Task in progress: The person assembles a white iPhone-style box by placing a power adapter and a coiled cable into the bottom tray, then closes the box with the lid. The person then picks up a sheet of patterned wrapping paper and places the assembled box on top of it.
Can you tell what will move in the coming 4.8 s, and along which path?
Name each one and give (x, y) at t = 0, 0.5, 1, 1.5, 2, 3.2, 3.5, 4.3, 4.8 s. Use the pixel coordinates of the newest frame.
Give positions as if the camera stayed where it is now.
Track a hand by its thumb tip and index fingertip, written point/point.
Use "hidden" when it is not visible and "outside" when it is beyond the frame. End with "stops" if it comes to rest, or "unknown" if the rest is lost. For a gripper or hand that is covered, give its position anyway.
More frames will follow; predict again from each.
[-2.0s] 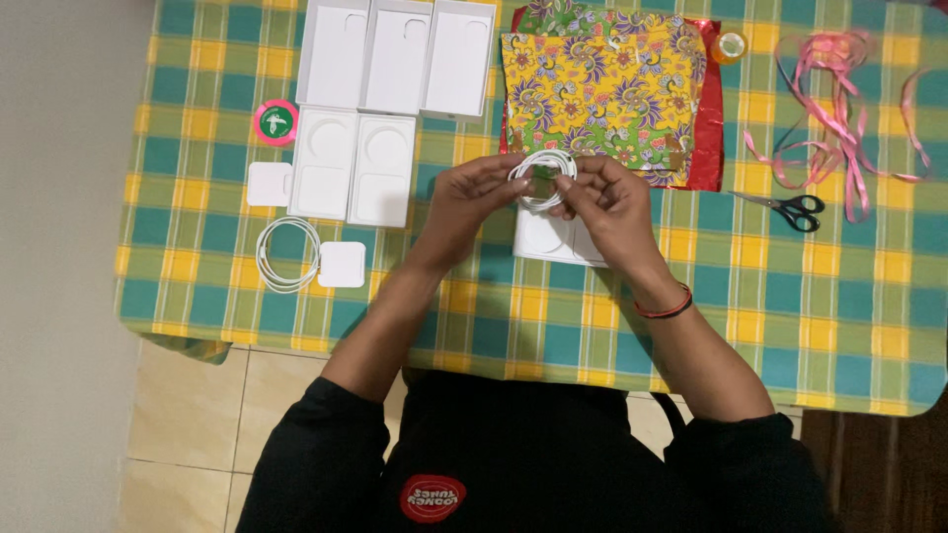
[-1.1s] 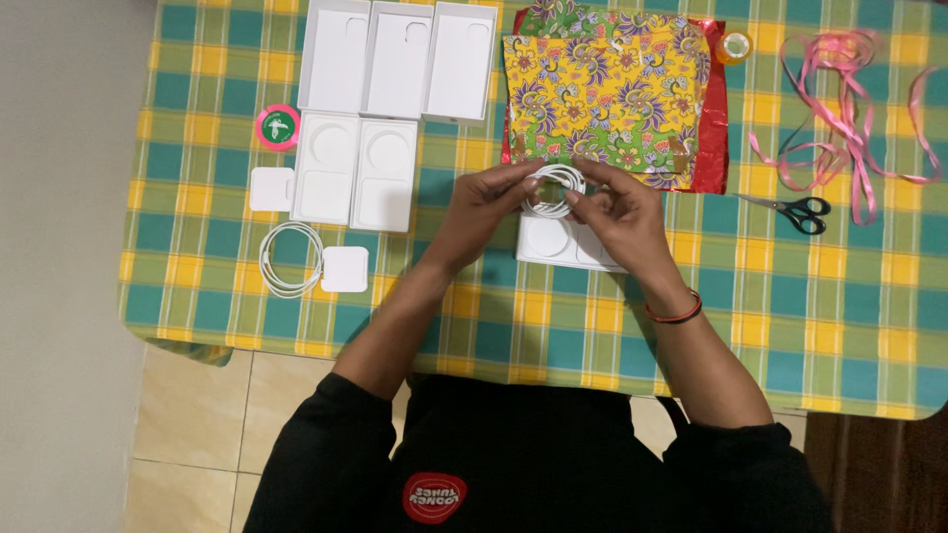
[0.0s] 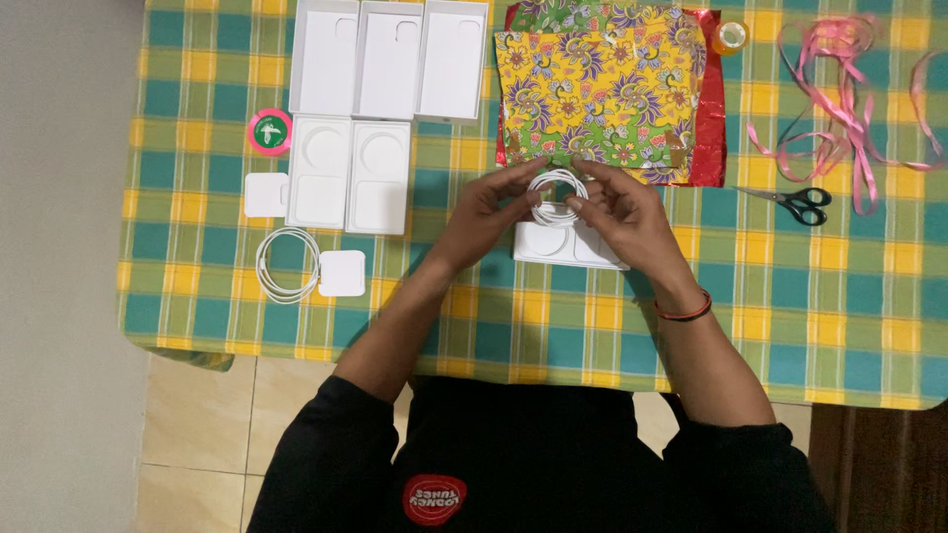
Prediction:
right hand: (573, 206)/(574, 163) (577, 202)/(580, 171) (577, 202)/(580, 163) (576, 209)/(586, 172) (558, 243)/(568, 169) (553, 230)/(578, 165) (567, 214)/(581, 173) (582, 204)/(595, 173) (579, 207)/(580, 184)

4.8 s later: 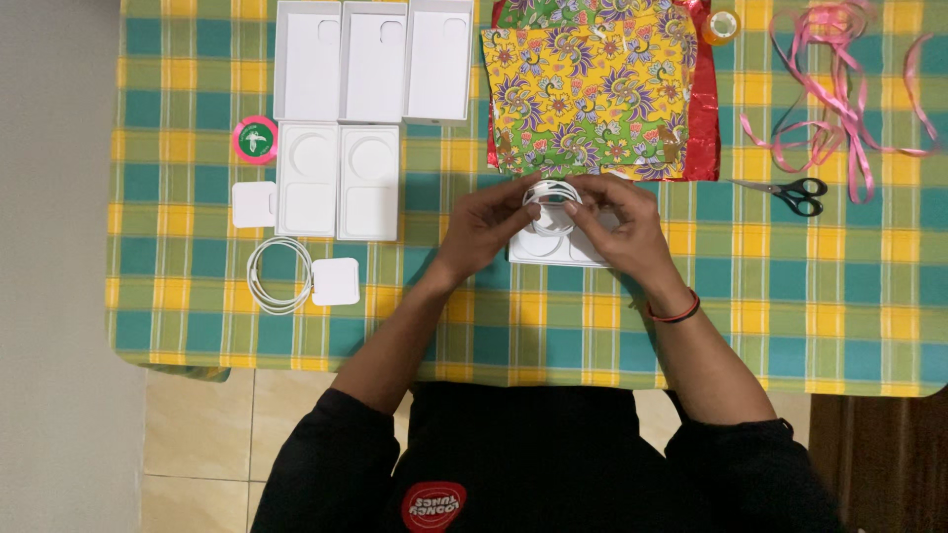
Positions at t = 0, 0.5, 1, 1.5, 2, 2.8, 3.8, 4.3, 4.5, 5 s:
coiled white cable: (551, 206) (547, 223) (545, 231) (542, 237) stops
left hand: (533, 213)/(537, 177) (533, 214)/(537, 198) (533, 221)/(536, 206) (534, 223)/(538, 211) (537, 229)/(539, 208) (529, 266)/(547, 221) (533, 257)/(541, 229) (529, 240)/(540, 212) (530, 233)/(531, 211) (520, 211)/(520, 194)
right hand: (570, 207)/(570, 183) (558, 229)/(559, 197) (557, 237)/(557, 205) (564, 230)/(555, 209) (562, 249)/(557, 221) (559, 257)/(551, 224) (556, 257)/(552, 224) (556, 240)/(555, 219) stops

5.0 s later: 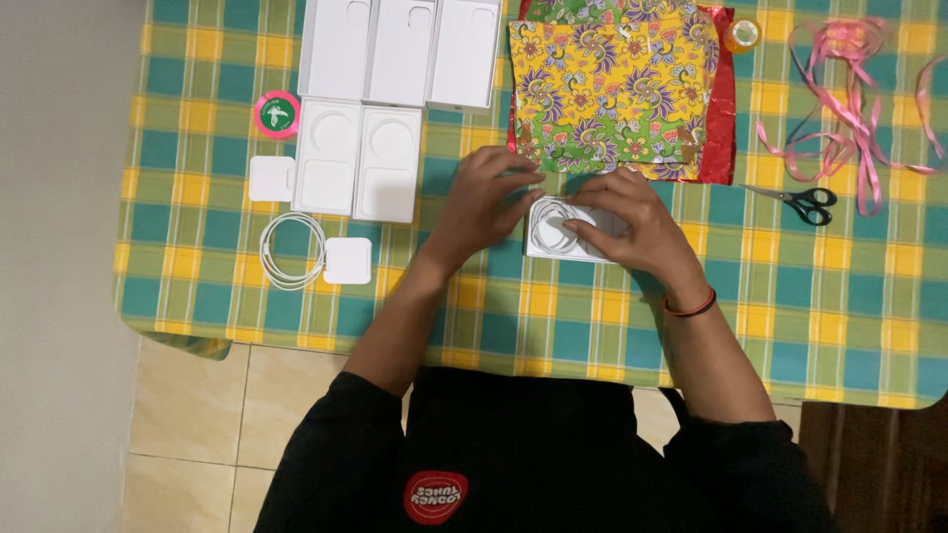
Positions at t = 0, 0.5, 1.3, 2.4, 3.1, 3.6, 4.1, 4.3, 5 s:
white iPhone box lid: (464, 52) (464, 52) (457, 85) (472, 179) (495, 178) (552, 157) (599, 151) stops
left hand: (539, 196)/(541, 178) (467, 142)/(469, 109) (453, 152)/(470, 136) (463, 263)/(425, 220) (447, 239)/(413, 202) (480, 176)/(481, 144) (526, 159)/(532, 119) (529, 155)/(531, 113) (537, 174)/(533, 119)
right hand: (571, 228)/(572, 204) (527, 189)/(523, 160) (509, 155)/(509, 120) (506, 150)/(493, 119) (548, 181)/(553, 150) (599, 203)/(634, 146) (641, 213)/(689, 125) (641, 210)/(688, 127) (654, 185)/(686, 129)

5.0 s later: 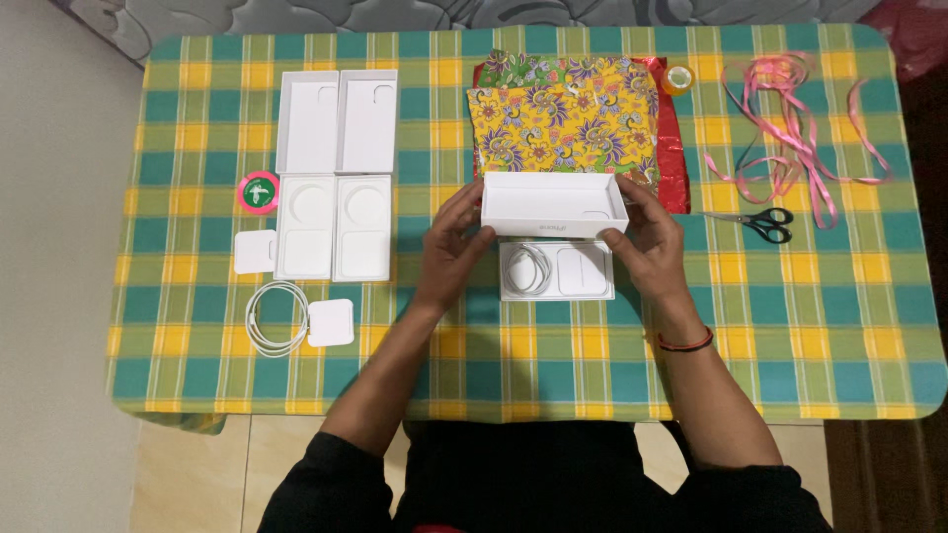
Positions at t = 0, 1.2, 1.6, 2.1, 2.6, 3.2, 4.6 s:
left hand: (491, 232)/(481, 185) (497, 231)/(482, 186) (490, 225)/(484, 189) (488, 224)/(482, 191) (490, 227)/(481, 198) (491, 233)/(478, 184) (520, 254)/(486, 180)
right hand: (602, 232)/(621, 180) (602, 222)/(617, 182) (602, 220)/(615, 194) (606, 219)/(615, 203) (613, 216)/(622, 214) (580, 247)/(624, 176) (582, 240)/(629, 177)

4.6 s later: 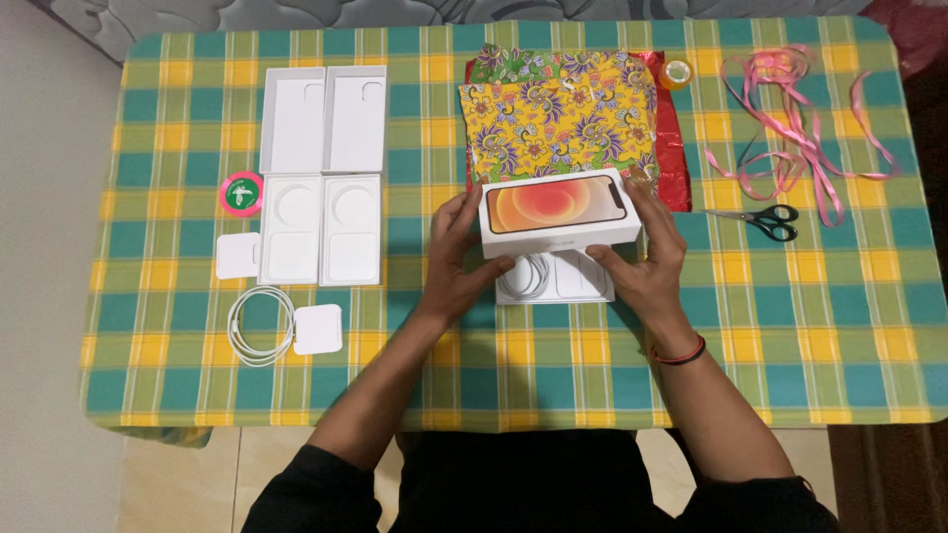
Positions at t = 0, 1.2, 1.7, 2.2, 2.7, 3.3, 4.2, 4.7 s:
white iPhone box lid: (557, 212) (567, 208) (539, 199) (543, 179) (560, 167) (550, 172) stops
left hand: (516, 263)/(480, 187) (500, 242)/(496, 206) (499, 230)/(497, 193) (519, 215)/(528, 156) (503, 206)/(528, 150) (511, 203)/(535, 150) (501, 199)/(514, 143) (523, 205)/(528, 150)
right hand: (580, 248)/(627, 183) (629, 212)/(648, 166) (570, 235)/(591, 160) (582, 210)/(574, 155) (605, 198)/(599, 149) (582, 209)/(579, 156) (605, 192)/(602, 153) (601, 206)/(594, 142)

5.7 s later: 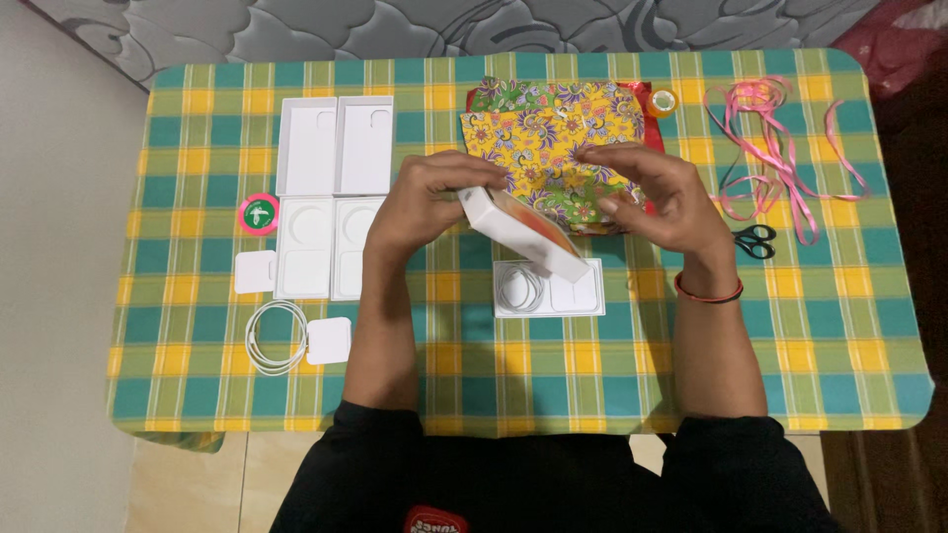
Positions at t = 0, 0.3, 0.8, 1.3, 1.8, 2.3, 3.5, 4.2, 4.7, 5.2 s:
white iPhone box lid: (524, 232) (532, 218) (540, 195) (551, 186) (542, 180) (537, 186) (537, 225) (544, 274) stops
left hand: (482, 204)/(503, 179) (484, 195)/(497, 174) (496, 195)/(505, 167) (513, 201)/(507, 129) (514, 185)/(502, 115) (532, 190)/(523, 135) (578, 283)/(582, 161) (524, 327)/(527, 227) (516, 327)/(528, 238) (516, 323)/(532, 240)
right hand: (604, 205)/(591, 159) (581, 241)/(571, 176) (571, 217)/(567, 181) (581, 177)/(578, 142) (569, 183)/(567, 136) (615, 157)/(554, 154) (586, 278)/(583, 182) (585, 314)/(580, 236) (587, 319)/(580, 244) (588, 321)/(584, 247)

